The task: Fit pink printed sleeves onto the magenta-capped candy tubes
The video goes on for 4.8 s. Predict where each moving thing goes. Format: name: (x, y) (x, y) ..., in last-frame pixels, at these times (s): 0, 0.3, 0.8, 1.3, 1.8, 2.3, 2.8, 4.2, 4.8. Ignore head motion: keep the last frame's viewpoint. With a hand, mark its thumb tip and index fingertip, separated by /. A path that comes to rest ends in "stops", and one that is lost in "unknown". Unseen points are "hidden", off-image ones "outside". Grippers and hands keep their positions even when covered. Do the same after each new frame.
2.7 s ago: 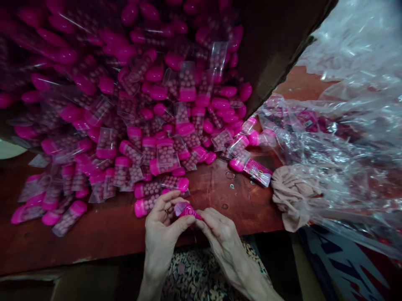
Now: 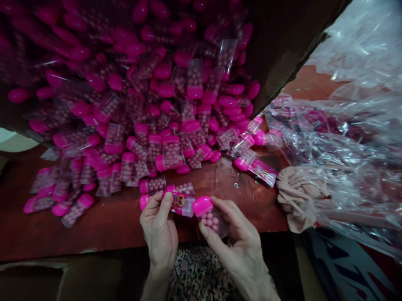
pink printed sleeve: (180, 203) (184, 204) (185, 207) (183, 206) (183, 197) (183, 194) (186, 198) (182, 187) (181, 187)
magenta-capped candy tube: (209, 216) (207, 219) (209, 220) (205, 219) (207, 214) (206, 213) (207, 215) (196, 208) (195, 208)
left hand: (170, 194)/(166, 195) (173, 192)/(168, 193) (174, 194)/(171, 193) (174, 193)/(167, 189) (196, 203)/(193, 199) (194, 206)/(194, 198) (203, 211)/(200, 196) (186, 196)/(193, 194) (189, 196)/(193, 193)
right hand: (207, 221)/(210, 199) (204, 226)/(203, 202) (204, 228)/(200, 209) (199, 227)/(196, 203) (201, 223)/(202, 205) (201, 222)/(200, 209) (201, 223)/(201, 214) (200, 221)/(198, 209) (199, 221)/(196, 209)

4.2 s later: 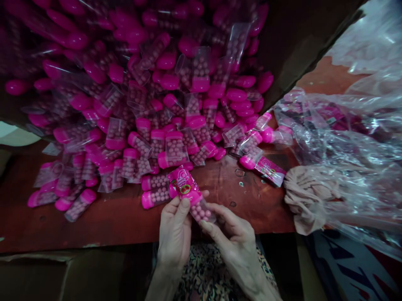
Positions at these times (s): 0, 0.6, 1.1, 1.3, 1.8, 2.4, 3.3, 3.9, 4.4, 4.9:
pink printed sleeve: (185, 186) (184, 186) (184, 186) (183, 186) (182, 186) (180, 189) (180, 191) (179, 193) (174, 192) (170, 195)
magenta-capped candy tube: (200, 208) (198, 207) (199, 209) (198, 209) (198, 208) (196, 211) (196, 210) (196, 212) (192, 213) (188, 215)
left hand: (190, 195)/(196, 193) (192, 196)/(197, 192) (187, 197)/(193, 190) (183, 197)/(189, 191) (185, 198)/(192, 194) (187, 198)/(194, 194) (189, 203)/(192, 196) (187, 206)/(190, 196) (181, 206)/(184, 198) (174, 204)/(185, 197)
right hand: (204, 221)/(201, 208) (202, 221)/(199, 209) (203, 221)/(201, 209) (203, 220)/(202, 209) (203, 221)/(201, 209) (202, 222)/(199, 211) (199, 222)/(198, 211) (201, 222)/(199, 211) (198, 224)/(196, 213) (196, 226)/(193, 216)

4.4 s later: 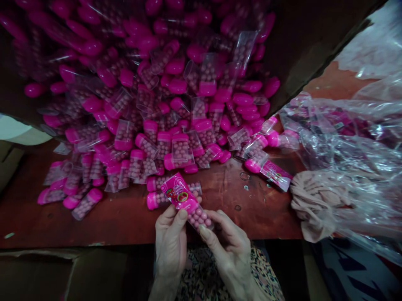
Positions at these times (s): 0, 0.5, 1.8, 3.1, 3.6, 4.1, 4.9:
pink printed sleeve: (180, 194) (176, 197) (187, 192) (198, 215) hidden hidden hidden
left hand: (187, 208)/(190, 199) (180, 205)/(190, 199) (193, 204)/(200, 199) (191, 206)/(186, 197) unknown
right hand: (204, 227)/(202, 215) (201, 229)/(199, 218) (201, 223)/(202, 211) (207, 221)/(198, 215) (305, 218)/(313, 207) (311, 216)/(313, 211) (305, 185)/(303, 175)

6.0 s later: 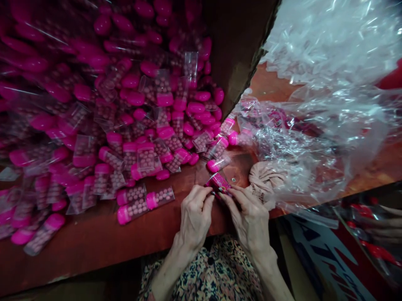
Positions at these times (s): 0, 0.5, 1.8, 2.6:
pink printed sleeve: hidden hidden (225, 195) (188, 207)
left hand: (210, 196)/(215, 191) (212, 193)/(217, 190) (221, 204)/(217, 197) (181, 204)/(183, 198)
right hand: (227, 194)/(225, 189) (227, 194)/(222, 190) (239, 206)/(230, 205) (199, 210)/(196, 208)

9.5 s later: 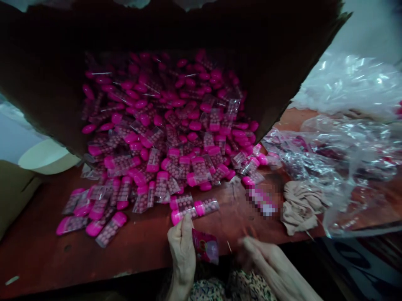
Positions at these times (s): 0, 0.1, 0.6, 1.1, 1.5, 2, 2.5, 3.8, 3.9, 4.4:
pink printed sleeve: (205, 247) (210, 244) (198, 225) (206, 217) (209, 210) (224, 234) (219, 227) (233, 213) (233, 213) (232, 210)
left hand: (188, 215)/(188, 238) (191, 215)/(193, 236) (189, 203)/(196, 221) (183, 200)/(199, 207) (209, 211)/(210, 212) (220, 224)/(222, 220) (217, 218)/(217, 218) (225, 223)/(227, 215) (228, 222)/(231, 220) (229, 225)/(231, 224)

